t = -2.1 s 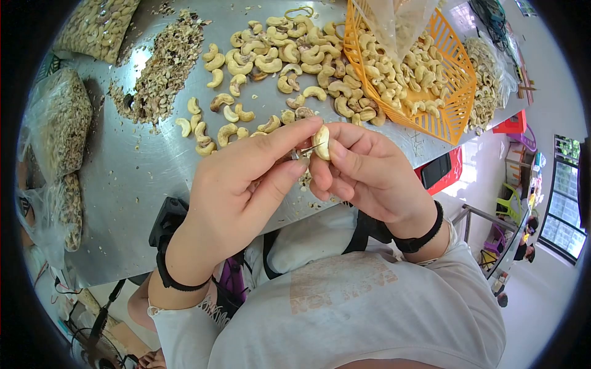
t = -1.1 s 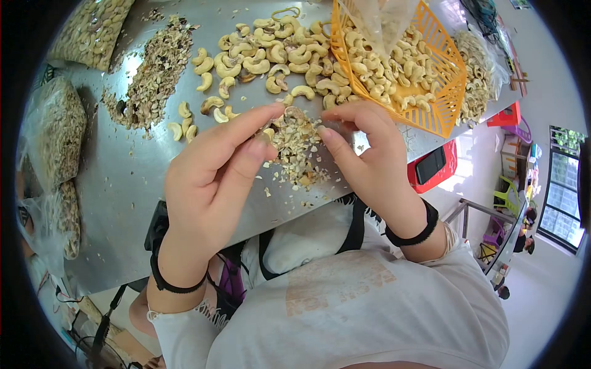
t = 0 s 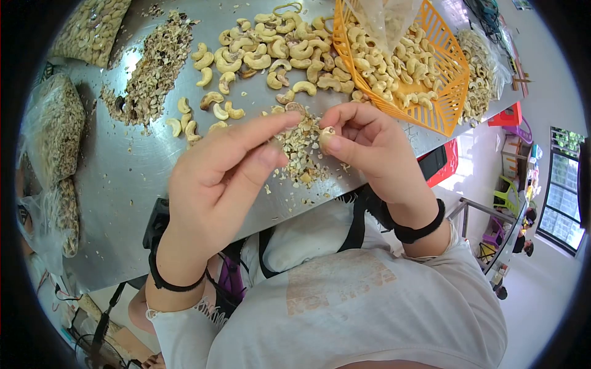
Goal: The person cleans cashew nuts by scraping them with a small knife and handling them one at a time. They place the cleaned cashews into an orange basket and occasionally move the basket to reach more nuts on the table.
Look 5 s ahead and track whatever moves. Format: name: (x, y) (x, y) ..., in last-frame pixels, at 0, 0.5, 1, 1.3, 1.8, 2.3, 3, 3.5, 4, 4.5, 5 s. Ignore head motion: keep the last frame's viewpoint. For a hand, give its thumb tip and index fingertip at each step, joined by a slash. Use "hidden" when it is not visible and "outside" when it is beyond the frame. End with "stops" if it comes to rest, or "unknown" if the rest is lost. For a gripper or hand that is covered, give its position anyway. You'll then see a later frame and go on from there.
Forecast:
small wooden-handled knife: (276, 146) (297, 172) (294, 168) (292, 166) (291, 163) hidden hidden (286, 166) stops
large cashew nut with skin patches: (327, 137) (325, 155) (317, 151) (317, 149) (314, 146) (312, 142) (315, 150) (319, 148) (317, 156) (320, 153) (318, 159)
left hand: (266, 154)/(283, 118) (293, 186)/(306, 136) (287, 183)/(299, 129) (292, 180)/(304, 125) (291, 177)/(307, 123) (277, 169)/(303, 136) (277, 172)/(302, 133) (283, 175)/(298, 129) (281, 175)/(299, 140) (286, 178)/(302, 133) (277, 168)/(298, 132)
right hand: (327, 140)/(326, 124) (341, 122)/(312, 137) (333, 124)/(309, 137) (327, 128)/(305, 135) (333, 125)/(317, 133) (333, 133)/(327, 136) (338, 134)/(333, 131) (342, 131)/(332, 127) (337, 139)/(326, 132) (341, 136)/(328, 130) (341, 146)/(324, 138)

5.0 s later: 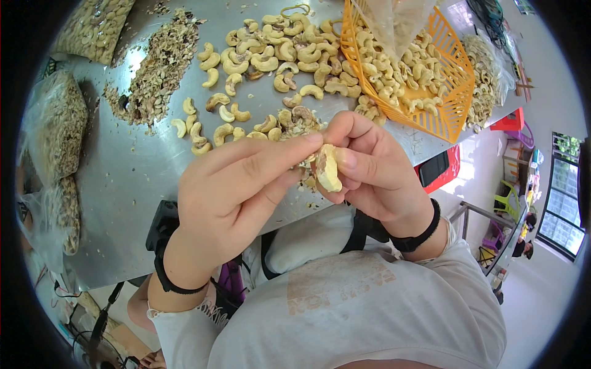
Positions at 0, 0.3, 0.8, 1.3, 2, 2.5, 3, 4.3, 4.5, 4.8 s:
small wooden-handled knife: (299, 174) (299, 174) (302, 175) (304, 176) (283, 152) (276, 147) (274, 146) (330, 198) stops
large cashew nut with skin patches: (328, 168) (331, 164) (327, 170) (329, 170) (332, 174) hidden hidden (356, 187) (357, 186) (351, 185)
left hand: (286, 175)/(309, 140) (294, 187)/(312, 141) (289, 180)/(311, 145) (298, 192)/(318, 148) (279, 163)/(289, 126) (283, 156)/(285, 124) (274, 153)/(278, 117) (321, 208)/(340, 168) (321, 199)/(354, 166) (325, 194)/(351, 163)
right hand: (351, 155)/(334, 147) (353, 150)/(334, 138) (349, 152)/(330, 143) (347, 155)/(332, 143) (351, 176)/(337, 147) (445, 356)/(426, 363) (446, 342)/(425, 355) (373, 183)/(355, 169) (368, 181)/(353, 167) (364, 181)/(351, 166)

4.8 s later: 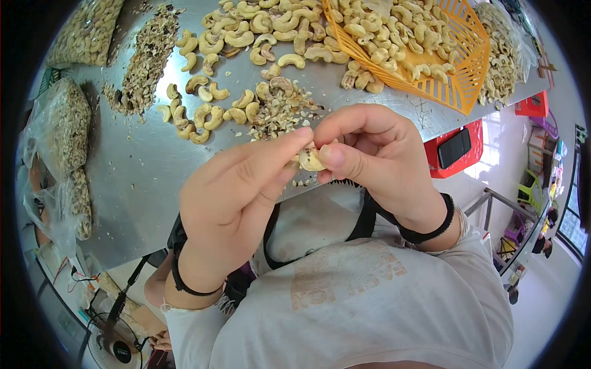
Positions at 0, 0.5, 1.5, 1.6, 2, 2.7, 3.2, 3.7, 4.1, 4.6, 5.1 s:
small wooden-handled knife: (288, 175) (288, 174) (285, 175) (286, 177) (289, 188) (284, 176) (268, 171) (281, 199) (274, 186) (265, 170) (273, 211)
large cashew nut with skin patches: (312, 160) (321, 161) (314, 159) (316, 160) (321, 164) (315, 149) (315, 149) (309, 179) (303, 168) (295, 153) (299, 192)
left hand: (284, 171)/(306, 132) (287, 185)/(307, 140) (280, 186)/(291, 144) (284, 191)/(298, 147) (294, 202)/(303, 158) (286, 191)/(293, 150) (278, 186)/(261, 120) (296, 218)/(276, 120) (281, 185)/(294, 137) (260, 187)/(272, 128) (273, 226)/(272, 136)
right hand: (326, 154)/(315, 136) (324, 172)/(327, 144) (324, 159)/(322, 134) (326, 160)/(320, 132) (335, 157)/(312, 133) (294, 182)/(301, 122) (312, 176)/(294, 119) (315, 201)/(283, 154) (299, 186)/(281, 137) (298, 172)/(276, 122) (304, 220)/(275, 171)

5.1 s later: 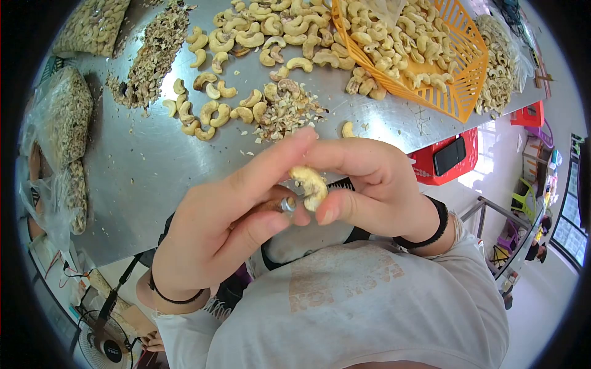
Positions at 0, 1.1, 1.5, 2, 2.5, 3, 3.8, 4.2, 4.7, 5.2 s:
small wooden-handled knife: (286, 205) (279, 173) (277, 163) (279, 162) (280, 162) (267, 155) (254, 165) (248, 170) (240, 171) (212, 177)
large cashew nut with skin patches: (312, 186) (303, 152) (301, 154) (306, 153) (304, 156) (301, 154) (295, 151) (289, 167) (293, 172) (460, 38)
left hand: (285, 219)/(288, 133) (269, 170)/(288, 126) (271, 178)/(278, 126) (269, 167)/(287, 124) (276, 173)/(287, 121) (265, 168)/(276, 123) (259, 166)/(267, 121) (275, 181)/(273, 155) (279, 187)/(267, 172) (253, 176)/(242, 183)
right hand: (317, 214)/(289, 166) (304, 170)/(292, 125) (311, 169)/(293, 123) (313, 165)/(293, 126) (306, 180)/(296, 131) (313, 167)/(293, 128) (313, 160)/(291, 130) (306, 182)/(304, 149) (310, 192)/(298, 155) (458, 54)/(462, 39)

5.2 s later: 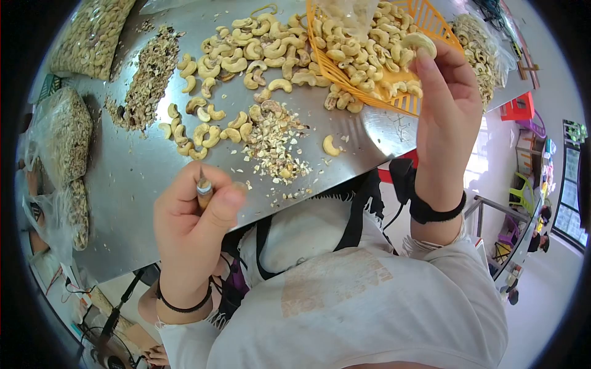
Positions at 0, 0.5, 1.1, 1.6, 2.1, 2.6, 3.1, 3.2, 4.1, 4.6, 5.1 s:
small wooden-handled knife: (204, 191) (201, 187) (259, 182) (282, 184) (275, 182) (252, 187) (268, 190) (275, 189) hidden hidden (296, 82)
orange plastic basket: (383, 48) (383, 48) (383, 48) (383, 48) (383, 48) (383, 48) (383, 48) (383, 48) (383, 48) (399, 46) (403, 47)
curved cream cashew nut: (330, 146) (333, 144) (318, 151) (298, 172) (303, 172) (291, 195) (295, 174) (293, 176) hidden hidden hidden
left hand: (238, 189)/(229, 196) (227, 174)/(227, 187) (255, 190)/(267, 162) (282, 196)/(285, 149) (274, 191)/(283, 150) (275, 195)/(273, 185) (268, 194)/(276, 163) (272, 195)/(276, 154) (216, 179)/(228, 150) (289, 112)/(287, 83) (300, 88)/(295, 75)
right hand: (418, 61)/(424, 45) (335, 156)/(340, 136) (331, 152)/(322, 140) (309, 166)/(291, 159) (315, 156)/(294, 165) (290, 211)/(293, 185) (307, 193)/(304, 171) (307, 192)/(305, 172) (376, 99)/(387, 78) (405, 104)/(408, 99) (403, 110)/(410, 107)

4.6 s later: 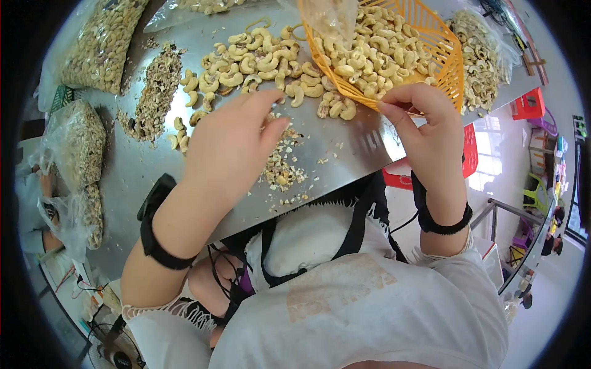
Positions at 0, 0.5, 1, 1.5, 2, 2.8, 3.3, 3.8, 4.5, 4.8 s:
small wooden-handled knife: hidden (285, 94) outside (520, 39) (223, 25) (228, 69) (272, 139) (304, 161) (309, 157) (304, 151)
orange plastic basket: (384, 50) (390, 49) (413, 50) (426, 72) (400, 46) (390, 44) (384, 57) stops
broken cashew piece: hidden (300, 94) (440, 31) hidden hidden hidden hidden hidden hidden hidden
brown-streaked cashew nut: hidden hidden hidden hidden hidden (261, 77) (311, 157) (322, 138) (325, 140) (321, 143)
left hand: (277, 123)/(274, 96) (289, 100)/(285, 87) (431, 28)/(425, 12) (526, 60)/(517, 47) (243, 26)/(240, 28) (255, 78)/(248, 79) (301, 146)/(296, 149) (302, 169)/(306, 125) (309, 169)/(312, 119) (300, 168)/(306, 123)
right hand: (390, 108)/(393, 102) (389, 114)/(397, 111) (390, 118)/(400, 112) (397, 122)/(408, 114) (382, 121)/(394, 112) (375, 123)/(387, 109) (312, 173)/(314, 148) (329, 151)/(328, 143) (344, 142)/(327, 138) (335, 150)/(325, 139)

